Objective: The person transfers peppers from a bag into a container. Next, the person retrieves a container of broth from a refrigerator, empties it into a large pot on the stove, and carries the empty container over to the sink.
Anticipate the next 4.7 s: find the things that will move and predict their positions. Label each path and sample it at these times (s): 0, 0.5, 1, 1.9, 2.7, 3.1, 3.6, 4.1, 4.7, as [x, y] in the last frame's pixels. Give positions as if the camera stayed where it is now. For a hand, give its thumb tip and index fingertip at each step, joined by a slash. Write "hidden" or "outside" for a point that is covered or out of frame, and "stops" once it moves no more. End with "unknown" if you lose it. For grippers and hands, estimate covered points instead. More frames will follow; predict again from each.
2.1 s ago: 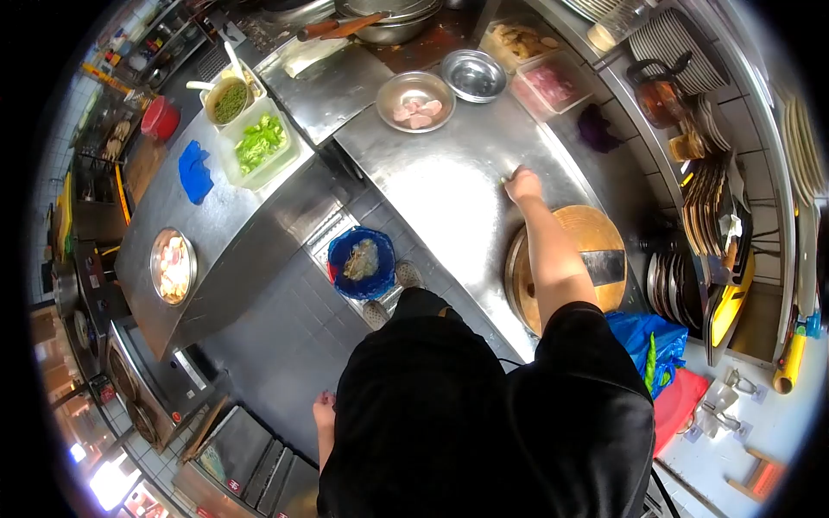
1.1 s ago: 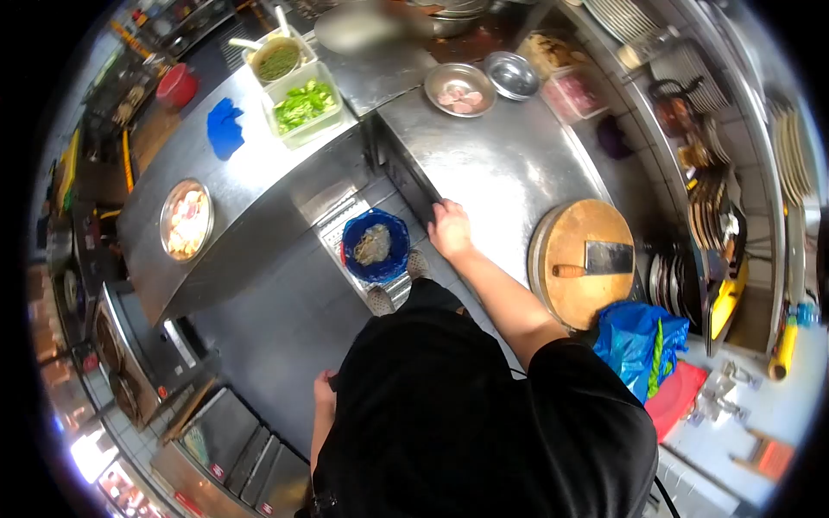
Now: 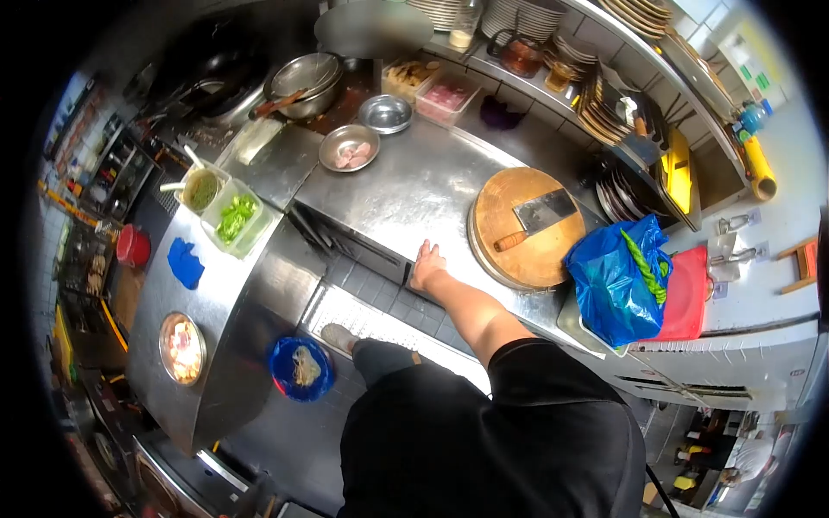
blue plastic bag of peppers: [618, 281] [618, 281] [618, 281] [618, 279] [634, 277] [664, 271] [678, 262] [580, 163] [503, 120]
long twisted green pepper: [642, 267] [642, 267] [642, 267] [642, 267] [643, 302] [658, 328] [528, 261] [435, 243] [441, 92]
left hand: [349, 444]/[350, 446] [333, 430]/[332, 432] [349, 365]/[345, 366] [585, 300]/[571, 286] [653, 295]/[672, 270] [678, 305]/[691, 279] [575, 279]/[558, 262] [463, 239]/[463, 245] [457, 157]/[467, 157]
right hand: [416, 280]/[425, 247] [417, 316]/[421, 291] [528, 383]/[532, 377] [659, 240]/[660, 241] [690, 245]/[686, 241] [724, 248]/[718, 242] [760, 210]/[753, 198] [637, 97]/[629, 93] [470, 111]/[475, 104]

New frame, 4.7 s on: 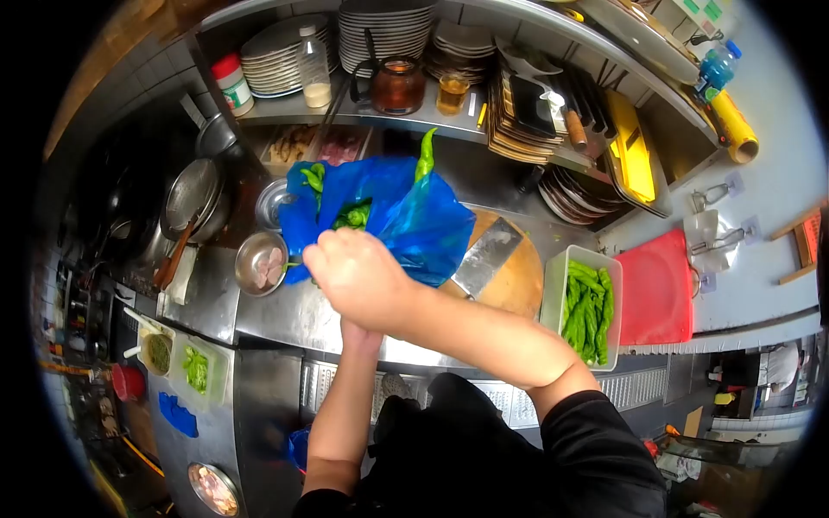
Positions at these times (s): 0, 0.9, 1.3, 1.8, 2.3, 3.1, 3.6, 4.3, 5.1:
blue plastic bag of peppers: [386, 218] [457, 165] [452, 172] [473, 180] stops
long twisted green pepper: [315, 184] [412, 180] [417, 178] [459, 150] [454, 172] stops
cleaver with wooden handle: [486, 258] [486, 258] [486, 258] [486, 258] [486, 258] [501, 314] [362, 260] [462, 281] [466, 280]
left hand: [353, 277]/[366, 267] [432, 176]/[436, 176] [429, 196]/[422, 192] [468, 156]/[461, 146] [453, 208]/[449, 190] [479, 348]/[481, 338] [378, 305]/[374, 293] [441, 336]/[451, 311] [414, 510]/[413, 514]
right hand: [322, 275]/[323, 265] [449, 200]/[450, 179] [464, 197]/[463, 182] [531, 309]/[529, 295] [573, 370]/[569, 373] [563, 359]/[567, 355] [559, 363]/[562, 358] [544, 362]/[539, 366] [497, 397]/[418, 430]

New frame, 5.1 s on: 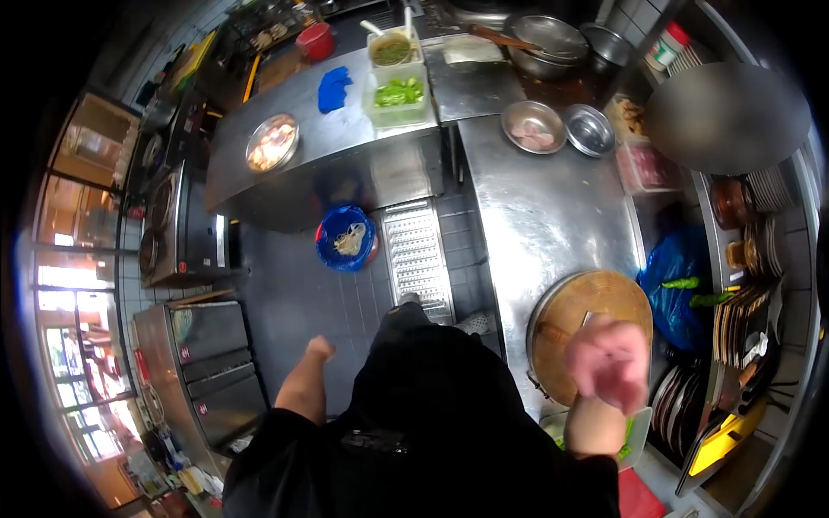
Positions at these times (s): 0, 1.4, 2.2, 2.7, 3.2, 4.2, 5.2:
left hand: [332, 347]/[325, 346] [301, 382]/[303, 385] [270, 358]/[271, 359] [273, 370]/[274, 372] [315, 411]/[322, 412] [381, 467]/[391, 463] [454, 486]/[455, 477]
right hand: [649, 397]/[591, 344] [167, 251]/[176, 255] [253, 247]/[265, 250] [254, 263]/[263, 264] [234, 324]/[242, 323] [305, 501]/[305, 508] outside

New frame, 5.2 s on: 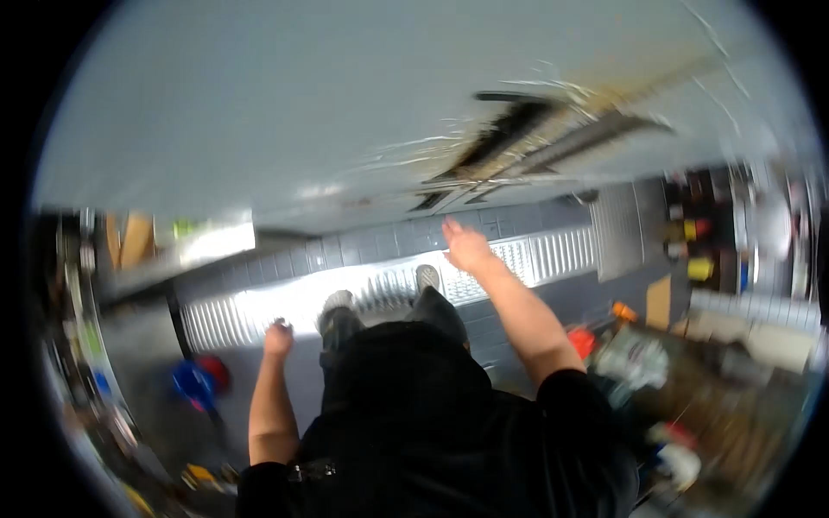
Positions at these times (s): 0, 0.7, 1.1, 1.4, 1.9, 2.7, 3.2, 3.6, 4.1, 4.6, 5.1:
lower refrigerator door: [356, 214] [362, 210] [336, 283] [328, 315] [330, 359] stops
translucent plastic container of broth: hidden hidden hidden hidden hidden hidden [349, 185] [354, 199] [361, 215] [377, 239] [397, 298]
left hand: [290, 325]/[285, 322] [404, 399]/[390, 396] [381, 380]/[371, 374] [332, 418]/[336, 403] [405, 333]/[411, 326] [426, 294]/[432, 291] [420, 290]/[424, 290] [345, 238]/[344, 242] [345, 235]/[347, 237] [373, 270]/[369, 266] [401, 343]/[384, 336]
right hand: [449, 252]/[449, 224] [453, 249]/[446, 228] [450, 376]/[426, 367] [466, 302]/[454, 285] [389, 220]/[395, 221] [349, 166]/[350, 167] [350, 178]/[350, 176] [367, 199]/[366, 196] [383, 210]/[382, 211] [400, 231]/[399, 232] [428, 280]/[422, 278]

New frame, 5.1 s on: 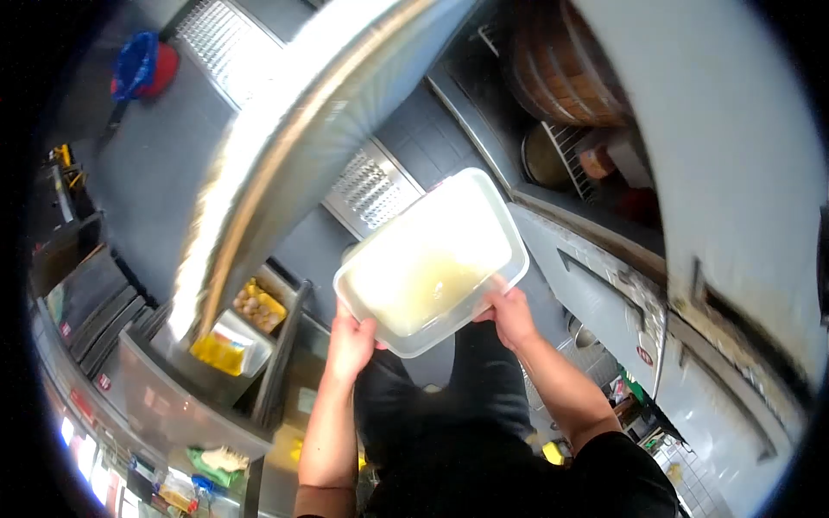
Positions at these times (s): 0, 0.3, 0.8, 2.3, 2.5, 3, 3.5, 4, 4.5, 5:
translucent plastic container of broth: [431, 262] [422, 365] [440, 495] outside hidden hidden hidden hidden hidden hidden
left hand: [369, 317]/[356, 280] [331, 442]/[307, 387] outside unknown
right hand: [486, 292]/[478, 278] [503, 403]/[489, 383] [536, 495]/[519, 485] outside outside unknown

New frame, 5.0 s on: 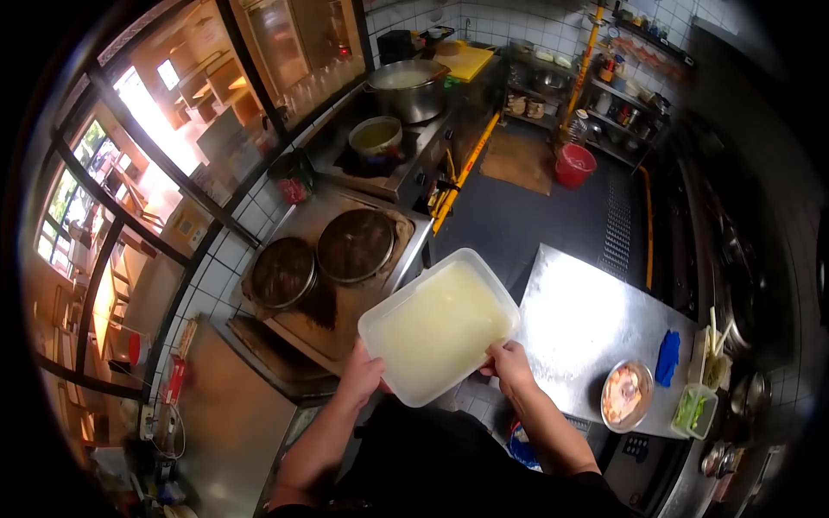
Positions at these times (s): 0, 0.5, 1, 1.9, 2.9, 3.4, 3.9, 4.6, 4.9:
translucent plastic container of broth: [439, 326] [469, 219] [518, 142] [501, 72] [462, 62] stops
long ladle with wooden handle: [438, 74] [438, 74] [438, 74] [438, 74] [438, 74] [433, 72] [428, 68] [412, 75] [415, 71]
left hand: [390, 356]/[383, 328] [420, 211]/[422, 191] [491, 129]/[487, 121] [486, 64]/[474, 60] [461, 56]/[449, 61] [451, 62]/[441, 61] [447, 55]/[441, 60] [427, 66]/[418, 64] [430, 58]/[424, 60]
right hand: [489, 343]/[482, 349] [508, 234]/[504, 238] [550, 141]/[546, 146] [522, 66]/[521, 68] [476, 51]/[477, 53] [510, 73]/[510, 74] [531, 100]/[531, 102] [493, 94]/[489, 97] [489, 95]/[485, 97]

